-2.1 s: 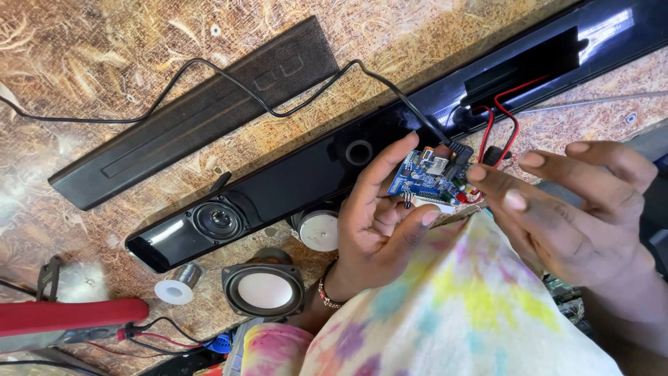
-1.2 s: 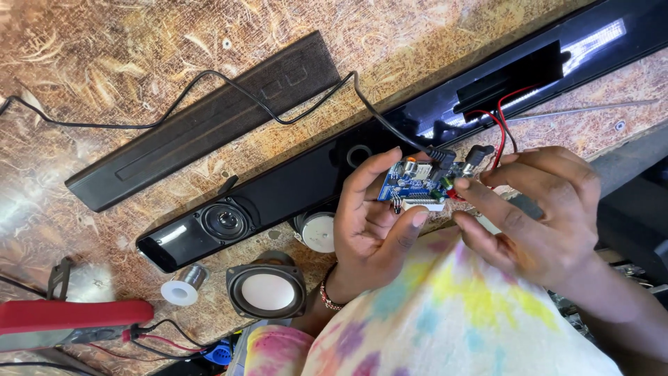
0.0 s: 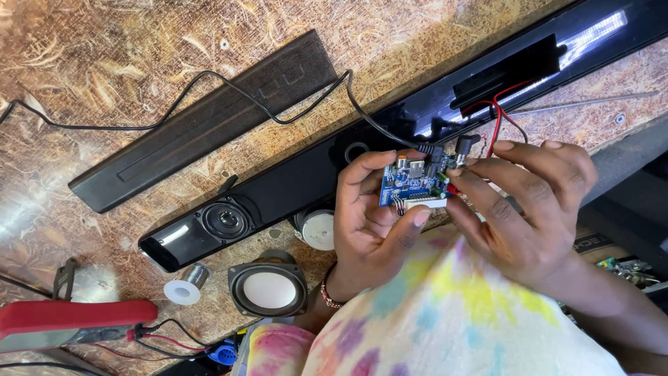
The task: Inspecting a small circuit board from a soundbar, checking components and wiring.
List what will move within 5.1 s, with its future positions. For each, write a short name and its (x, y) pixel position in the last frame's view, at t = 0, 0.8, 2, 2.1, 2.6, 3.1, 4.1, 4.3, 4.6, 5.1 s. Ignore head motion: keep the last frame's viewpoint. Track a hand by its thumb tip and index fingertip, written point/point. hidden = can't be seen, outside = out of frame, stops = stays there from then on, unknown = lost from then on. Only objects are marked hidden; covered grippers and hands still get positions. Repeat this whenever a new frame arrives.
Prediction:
small blue circuit board: (422, 180) (431, 185) (429, 193) (429, 192) (424, 192) stops
left hand: (422, 213)/(391, 159) (423, 222)/(400, 151) (419, 227)/(401, 170) (417, 227)/(399, 171) (414, 224)/(395, 173) (417, 221)/(391, 163) stops
right hand: (439, 197)/(458, 178) (447, 218)/(465, 198) (449, 219)/(468, 185) (447, 216)/(466, 185) (448, 208)/(461, 180) (445, 213)/(473, 184) outside/(513, 349) (478, 263)/(548, 202) (467, 222)/(525, 196) (439, 243)/(473, 200)

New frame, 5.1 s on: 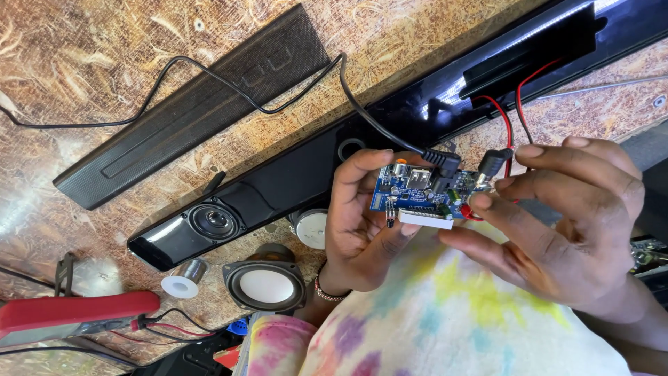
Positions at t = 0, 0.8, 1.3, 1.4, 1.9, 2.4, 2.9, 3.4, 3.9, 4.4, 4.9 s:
right hand: (441, 244)/(481, 200) (452, 223)/(476, 186) (451, 227)/(488, 203) (452, 229)/(491, 201) (468, 229)/(520, 190) (497, 212)/(466, 199) (495, 205)/(462, 201) (471, 213)/(464, 198) (471, 214)/(445, 209) (439, 214)/(437, 205) (442, 231)/(451, 193)

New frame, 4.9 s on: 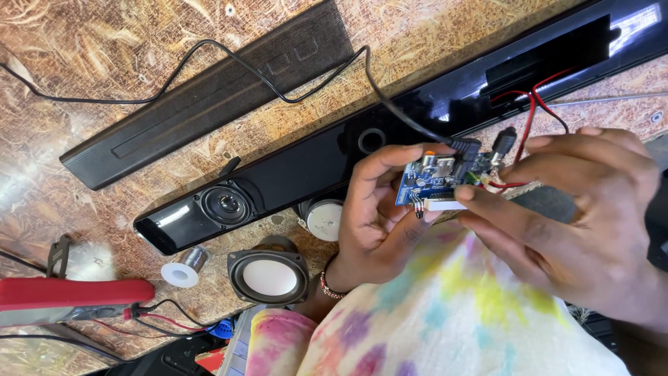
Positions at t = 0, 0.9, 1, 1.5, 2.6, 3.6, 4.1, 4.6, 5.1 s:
small blue circuit board: (441, 179) (457, 192) (457, 192) (459, 192) (443, 203) (441, 193) (440, 189) (436, 187) (434, 186)
left hand: (430, 210)/(416, 156) (441, 208)/(440, 187) (440, 209)/(439, 187) (441, 211)/(440, 187) (421, 217)/(417, 183) (418, 219)/(428, 158) (419, 218)/(427, 156) (439, 218)/(421, 158) (440, 221)/(418, 156)
right hand: (456, 224)/(468, 185) (493, 293)/(478, 179) (497, 297)/(480, 179) (501, 301)/(483, 178) (542, 279)/(538, 266) (474, 260)/(476, 194) (465, 260)/(465, 195) (450, 246)/(450, 194) (448, 240)/(449, 193)

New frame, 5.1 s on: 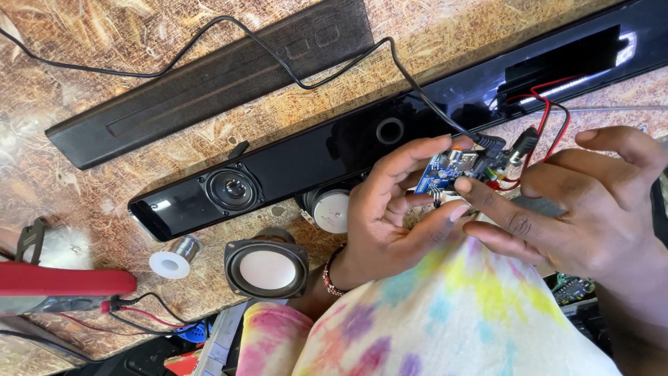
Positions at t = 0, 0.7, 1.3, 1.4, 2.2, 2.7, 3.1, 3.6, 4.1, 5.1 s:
right hand: (460, 232)/(465, 185) (483, 253)/(486, 188) (544, 267)/(540, 204) (577, 247)/(570, 197) (528, 193)/(569, 139) (533, 189)/(588, 161) (533, 190)/(585, 161) (532, 192)/(586, 165) stops

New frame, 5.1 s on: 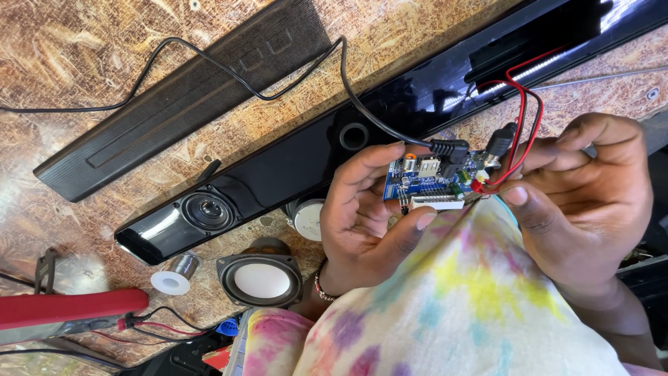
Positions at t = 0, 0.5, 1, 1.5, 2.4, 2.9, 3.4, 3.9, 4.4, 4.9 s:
right hand: (514, 189)/(568, 151) (511, 186)/(563, 145) (510, 184)/(562, 144) (510, 186)/(553, 144) (508, 190)/(562, 155) (511, 190)/(564, 150) (517, 204)/(548, 177) (463, 191)/(492, 179) (470, 184)/(478, 171) (523, 180)/(475, 179)

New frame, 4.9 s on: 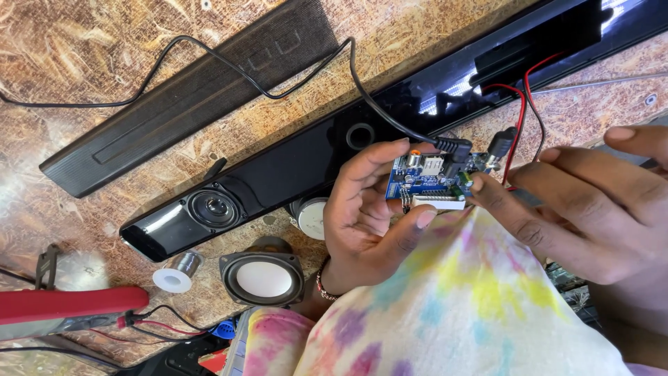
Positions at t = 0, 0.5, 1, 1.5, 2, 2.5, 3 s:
small blue circuit board: (434, 180) (432, 179) (431, 177) (434, 178) (427, 193) (441, 194) (441, 196)
left hand: (429, 214)/(402, 148) (428, 215)/(400, 147) (423, 214)/(396, 146) (426, 212)/(400, 147) (427, 220)/(414, 156) (412, 206)/(428, 159) (415, 208)/(431, 162)
right hand: (523, 182)/(476, 181) (513, 183)/(476, 186) (465, 196)/(524, 184) (457, 216)/(537, 156) (459, 174)/(477, 85) (457, 166)/(467, 105) (459, 155)/(462, 120)

